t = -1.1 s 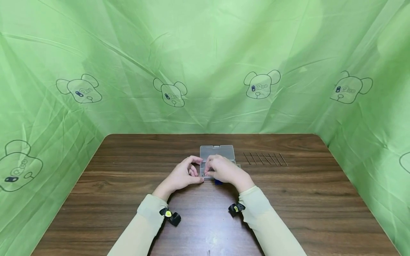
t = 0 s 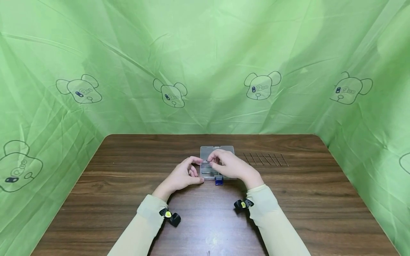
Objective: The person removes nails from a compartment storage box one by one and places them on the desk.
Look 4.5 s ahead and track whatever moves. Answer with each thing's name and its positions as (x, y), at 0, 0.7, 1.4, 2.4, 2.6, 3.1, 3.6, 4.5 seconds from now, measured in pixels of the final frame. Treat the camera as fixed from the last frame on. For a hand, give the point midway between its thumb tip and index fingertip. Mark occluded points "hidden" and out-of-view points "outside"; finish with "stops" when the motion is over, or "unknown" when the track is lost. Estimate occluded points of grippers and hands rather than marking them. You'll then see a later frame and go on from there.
long metal nail: (209, 163) (242, 151) (283, 147) (293, 159) (293, 159) (293, 159) (294, 159) hidden
right hand: (209, 164) (241, 152) (283, 147) (292, 158) (292, 159) (293, 159) (294, 158) (265, 153)

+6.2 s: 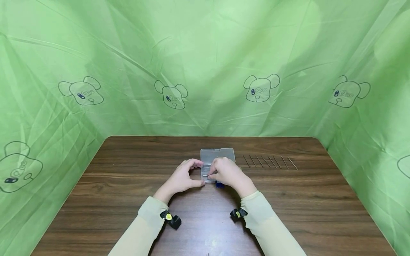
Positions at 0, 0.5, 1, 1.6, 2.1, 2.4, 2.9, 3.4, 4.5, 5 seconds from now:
long metal nail: hidden hidden hidden hidden hidden hidden (208, 176) (212, 166) (254, 159) (254, 170)
right hand: (208, 179) (206, 179) (206, 179) (207, 180) (209, 180) (209, 181) (207, 180) (210, 169) (253, 161) (253, 170)

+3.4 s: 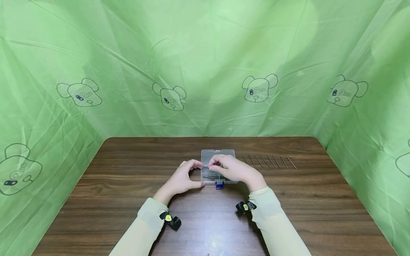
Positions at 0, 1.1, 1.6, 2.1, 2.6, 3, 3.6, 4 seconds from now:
long metal nail: (211, 167) (253, 159) (253, 170) (252, 175) (252, 176) (252, 177) stops
right hand: (209, 169) (252, 161) (252, 170) (253, 176) (251, 178) (251, 174) (232, 169) (218, 168)

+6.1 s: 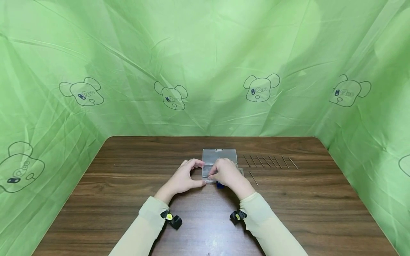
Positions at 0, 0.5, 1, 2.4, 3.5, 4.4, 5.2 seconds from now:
long metal nail: hidden hidden hidden (228, 158) (262, 172) (261, 176) (261, 176)
right hand: (208, 179) (208, 178) (208, 178) (226, 160) (261, 173) (260, 177) (259, 177)

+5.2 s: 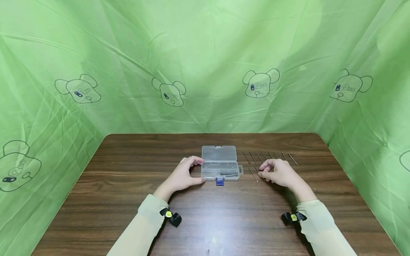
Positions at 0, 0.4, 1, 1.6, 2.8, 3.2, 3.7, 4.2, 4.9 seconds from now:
right hand: (259, 174) (260, 173) (256, 171) (229, 167) (206, 177) stops

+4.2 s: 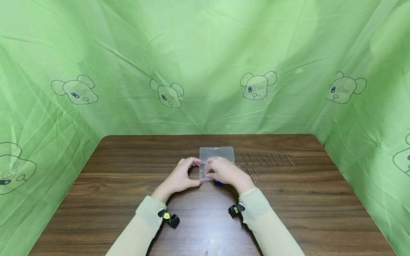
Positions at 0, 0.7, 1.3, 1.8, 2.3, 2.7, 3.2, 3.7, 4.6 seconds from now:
long metal nail: hidden (206, 172) (208, 163) (211, 162) (232, 160) (259, 159) (266, 165) (265, 171) (265, 173)
right hand: (204, 177) (204, 175) (207, 166) (210, 164) (231, 162) (256, 159) (264, 165) (265, 173) (265, 175)

